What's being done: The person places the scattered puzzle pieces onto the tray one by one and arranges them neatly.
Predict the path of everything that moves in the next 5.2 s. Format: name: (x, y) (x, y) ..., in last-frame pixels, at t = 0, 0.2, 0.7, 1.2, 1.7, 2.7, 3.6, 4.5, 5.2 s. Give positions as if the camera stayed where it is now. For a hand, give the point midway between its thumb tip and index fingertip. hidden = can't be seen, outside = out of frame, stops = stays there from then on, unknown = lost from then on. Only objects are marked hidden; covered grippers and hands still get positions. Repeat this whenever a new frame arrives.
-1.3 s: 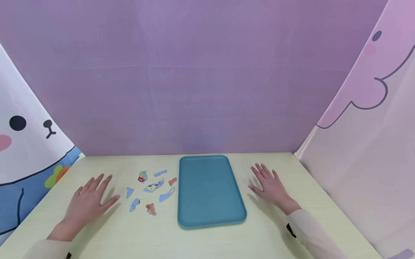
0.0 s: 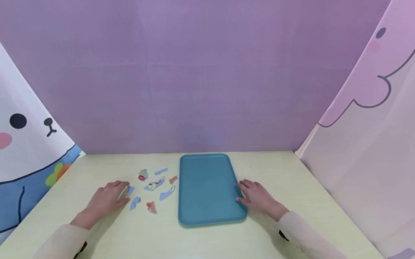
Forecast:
light blue triangular puzzle piece: (130, 191) (130, 191) (131, 191) (131, 190) (131, 189) (148, 180) (172, 173) (186, 166) (187, 162)
left hand: (127, 192) (127, 192) (128, 192) (128, 192) (129, 191) (146, 182) (172, 174) (184, 167) (185, 162)

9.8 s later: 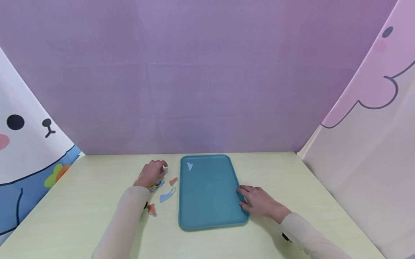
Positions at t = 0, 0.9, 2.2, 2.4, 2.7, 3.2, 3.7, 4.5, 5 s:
light blue strip puzzle piece: (165, 171) (167, 170) (189, 169) (193, 168) (200, 167) (207, 163) (209, 161) stops
left hand: (165, 170) (167, 171) (190, 170) (195, 169) (201, 167) (209, 164) stops

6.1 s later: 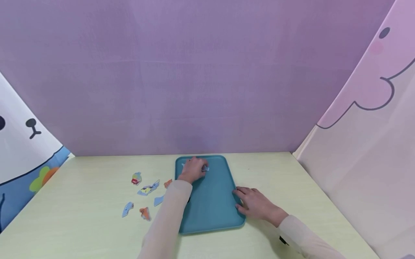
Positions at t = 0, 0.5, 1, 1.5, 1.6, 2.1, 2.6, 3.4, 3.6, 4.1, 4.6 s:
left hand: (205, 170) (205, 170) (205, 170) (205, 168) (205, 167) (199, 165) (190, 170) (175, 173) (170, 176) (168, 182) (167, 186)

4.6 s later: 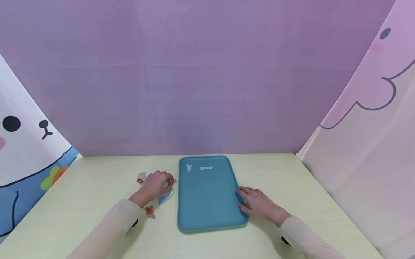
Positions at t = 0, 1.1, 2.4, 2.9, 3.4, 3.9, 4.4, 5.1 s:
small orange puzzle piece: (172, 182) (172, 181) (180, 174) (191, 176) (204, 175) (212, 172) (216, 167) (218, 165)
left hand: (171, 185) (172, 185) (178, 179) (188, 182) (202, 180) (209, 177) (213, 172) (216, 169)

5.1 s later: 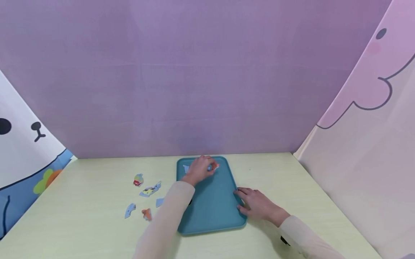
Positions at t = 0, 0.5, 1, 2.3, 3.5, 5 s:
left hand: (214, 170) (215, 171) (217, 169) (218, 166) (215, 169) (197, 178)

